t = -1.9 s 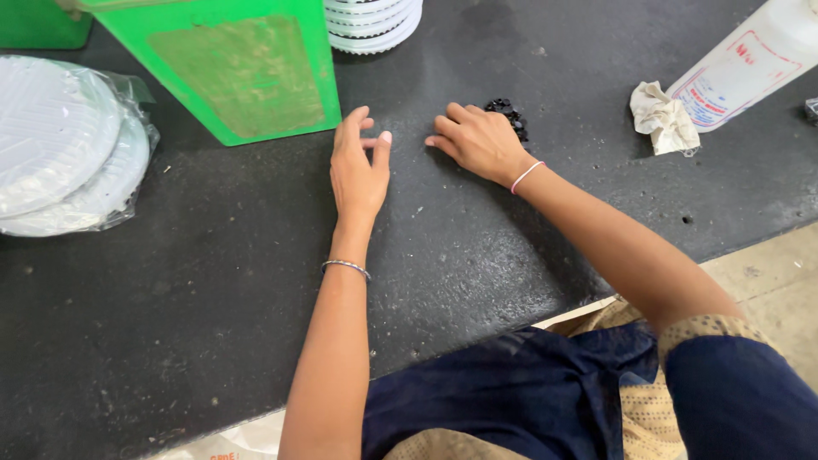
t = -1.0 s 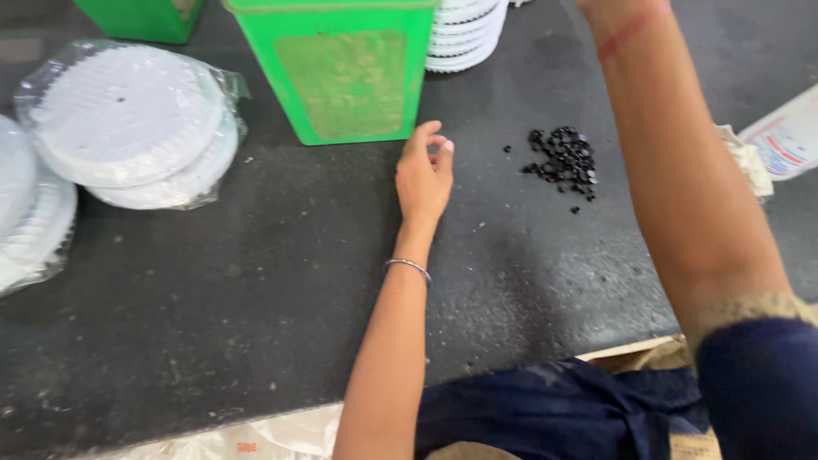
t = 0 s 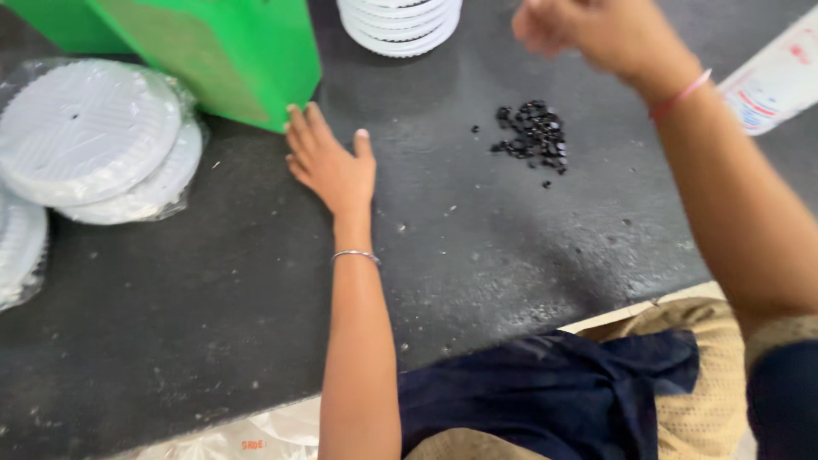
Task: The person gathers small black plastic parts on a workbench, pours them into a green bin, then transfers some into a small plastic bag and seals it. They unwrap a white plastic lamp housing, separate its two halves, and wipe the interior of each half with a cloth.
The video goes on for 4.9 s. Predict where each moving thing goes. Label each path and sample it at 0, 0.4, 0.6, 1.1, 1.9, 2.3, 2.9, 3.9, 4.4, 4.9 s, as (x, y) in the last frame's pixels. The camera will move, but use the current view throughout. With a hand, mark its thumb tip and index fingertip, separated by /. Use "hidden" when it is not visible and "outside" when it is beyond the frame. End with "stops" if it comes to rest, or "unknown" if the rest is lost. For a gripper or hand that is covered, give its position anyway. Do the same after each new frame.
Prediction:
green plastic bin: (217, 54) (228, 10) outside (300, 12) stops
pile of small black parts: (533, 134) (533, 134) (533, 134) (549, 130) (578, 148) (638, 130) (610, 133) stops
white lamp housing half: (84, 130) (84, 130) (84, 130) (84, 130) (84, 130) (84, 130) (84, 130) (326, 122) (448, 145) (469, 149)
white lamp housing half: hidden hidden hidden hidden hidden hidden hidden hidden (536, 136) (561, 144)
clear plastic wrapper: (87, 128) (87, 128) (87, 128) (87, 128) (87, 128) (87, 128) (87, 128) (324, 124) (446, 151) (461, 155)
left hand: (366, 134)/(312, 103) (313, 93)/(256, 64) (301, 77)/(247, 46) (582, 127)/(551, 80) (635, 179)/(607, 108) (664, 145)/(648, 111) (144, 155)/(122, 183) (351, 116)/(291, 101) (537, 99)/(521, 60) (569, 115)/(554, 108)
right hand: (548, 12)/(539, 38) (577, 104)/(571, 108) (601, 91)/(596, 89) (630, 88)/(615, 81) (720, 74)/(676, 80) (715, 75)/(673, 87) (694, 79)/(663, 88) (487, 170)/(508, 86) (540, 119)/(524, 63) (564, 98)/(561, 96)

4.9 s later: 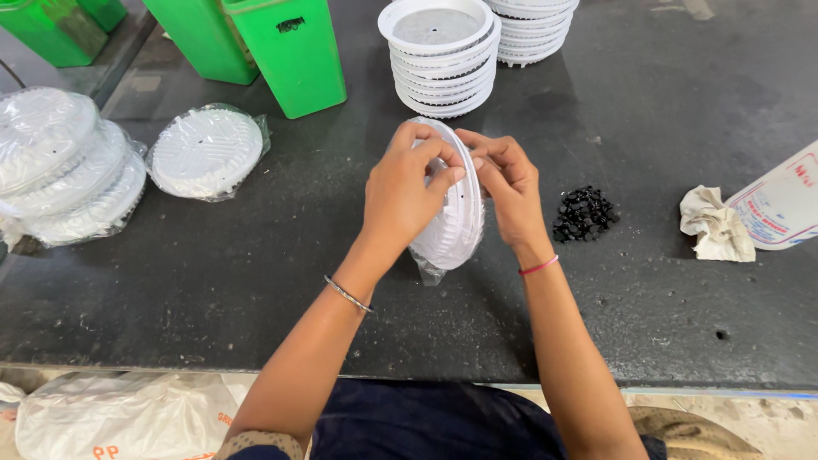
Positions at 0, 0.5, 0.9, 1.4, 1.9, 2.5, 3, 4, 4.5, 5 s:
white lamp housing half: (444, 198) (426, 219) (420, 228) (396, 202) (398, 195) (405, 209) (405, 209) (428, 173) (439, 162) (466, 160)
white lamp housing half: (474, 201) (460, 219) (449, 228) (443, 209) hidden hidden (402, 224) (419, 186) (427, 176) (450, 177)
clear plastic wrapper: (445, 204) (423, 223) (416, 231) (412, 205) (412, 185) (451, 192) (450, 193) (367, 187) (378, 192) (342, 161)
left hand: (462, 173)/(451, 165) (434, 181)/(414, 157) (413, 171)/(404, 172) (353, 150)/(341, 147) (380, 116)/(370, 113) (404, 132)/(402, 124) (335, 157)/(338, 163) (306, 154)/(309, 158) (355, 190)/(354, 172) (304, 182)/(311, 176)
right hand: (479, 162)/(476, 160) (467, 175)/(464, 173) (453, 183)/(451, 179) (478, 170)/(474, 169) (492, 160)/(495, 155) (492, 176)/(476, 160) (491, 179)/(494, 174) (484, 177)/(476, 181) (497, 176)/(484, 178) (521, 175)/(516, 179)

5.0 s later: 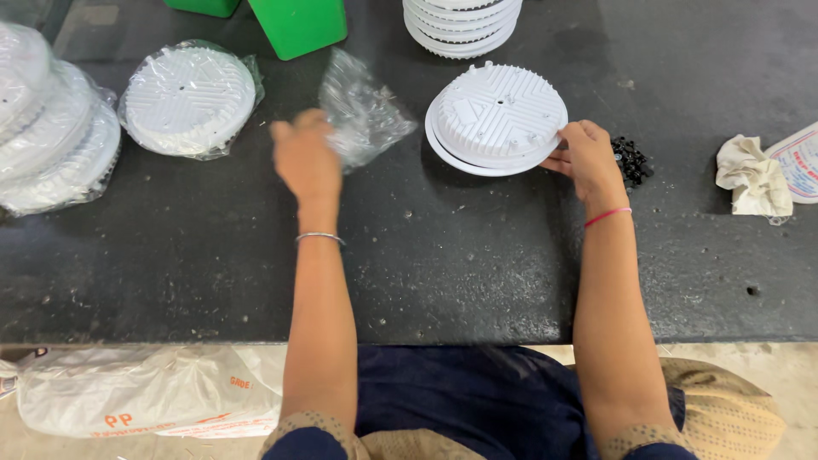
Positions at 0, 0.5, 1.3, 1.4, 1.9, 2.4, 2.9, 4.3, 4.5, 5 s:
white lamp housing half: (500, 111) (505, 122) (488, 122) (481, 123) (456, 120) (461, 121) (457, 121) (489, 124) (489, 124) (521, 139)
white lamp housing half: (489, 132) (493, 143) (464, 140) stops
clear plastic wrapper: (360, 112) (330, 166) hidden hidden hidden hidden hidden hidden hidden hidden
left hand: (323, 138)/(331, 131) (340, 202)/(320, 185) (285, 333)/(259, 327) (302, 317)/(280, 309) (315, 309)/(303, 299) (300, 322)/(289, 313) (321, 313)/(311, 306) (415, 269)/(423, 258) (445, 105)/(427, 77) (383, 91)/(391, 86)
right hand: (564, 128)/(557, 133) (558, 150)/(547, 156) (541, 157)/(539, 164) (535, 158)/(534, 165) (509, 153)/(512, 163) (513, 154)/(516, 163) (509, 154)/(514, 165) (572, 117)/(575, 119) (575, 113)/(576, 114) (574, 121)/(590, 111)

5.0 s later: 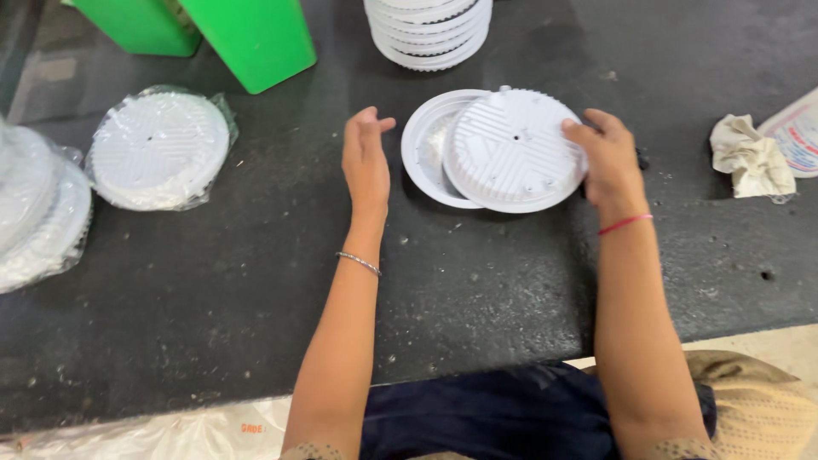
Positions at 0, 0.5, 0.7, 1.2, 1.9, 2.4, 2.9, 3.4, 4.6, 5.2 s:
white lamp housing half: (516, 147) (418, 99) (328, 189) (337, 226) (276, 208) stops
white lamp housing half: (441, 148) (441, 148) (441, 148) (441, 148) (464, 148) (524, 126) (450, 189) (450, 189) (472, 185) (472, 181)
left hand: (368, 118)/(375, 110) (274, 110)/(338, 131) (232, 125)/(309, 141) (301, 182)/(317, 163) (240, 127)/(233, 122) (387, 116)/(419, 121) (421, 149)/(427, 145) (421, 149)/(427, 150) (431, 145)/(437, 144) (434, 145)/(436, 139)
right hand: (568, 122)/(581, 109) (476, 138)/(502, 86) (368, 236)/(342, 215) (377, 301)/(347, 274) (437, 221)/(439, 190) (612, 123)/(592, 118) (567, 148)/(565, 138) (636, 177)/(644, 158) (474, 189)/(466, 167) (483, 178)/(502, 93)

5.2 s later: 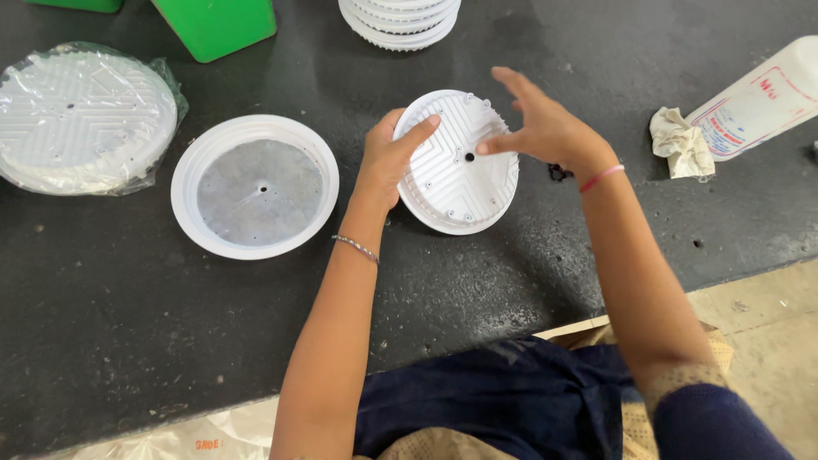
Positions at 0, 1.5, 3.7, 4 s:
white lamp housing half: (458, 161) (484, 128) (467, 180) (463, 182)
left hand: (434, 120)/(430, 116) (398, 90)/(399, 49) (381, 93)/(441, 118) (378, 95)/(439, 119)
right hand: (480, 155)/(495, 73) (591, 103)/(522, 95) unknown

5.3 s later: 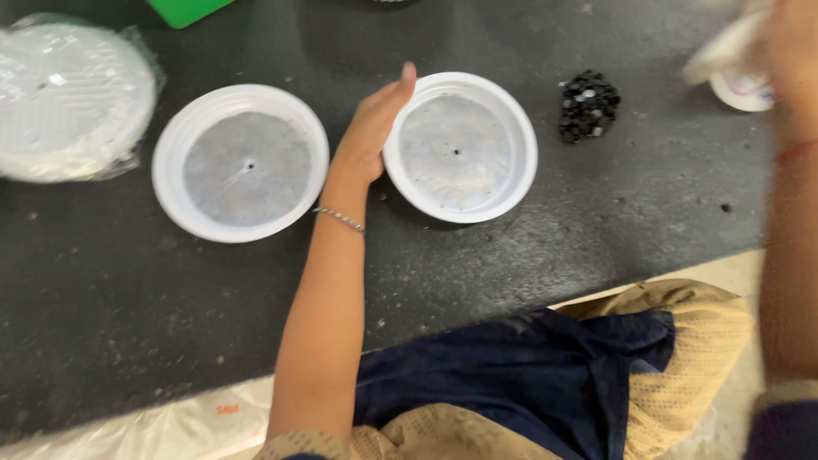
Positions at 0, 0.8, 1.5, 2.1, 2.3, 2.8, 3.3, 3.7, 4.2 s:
white lamp housing half: (460, 147) (456, 149) (459, 143) (463, 134) (464, 133) (474, 137) (475, 141) (472, 144) (476, 134)
crumpled white cloth: (729, 49) (490, 90) (496, 77) (376, 146) (396, 196) (402, 212) (537, 216) (435, 226) (454, 225)
left hand: (403, 71)/(432, 85) (412, 89)/(421, 88) (411, 84)/(416, 84) (338, 57)/(421, 84) (381, 64)/(426, 85) (429, 105)/(431, 81) stops
right hand: outside/(765, 3) (506, 107)/(488, 100) (507, 99)/(498, 84) (403, 151)/(376, 148) (441, 191)/(403, 198) (442, 220)/(412, 213) (598, 217)/(549, 214) (494, 236)/(454, 230) (511, 235)/(473, 227)

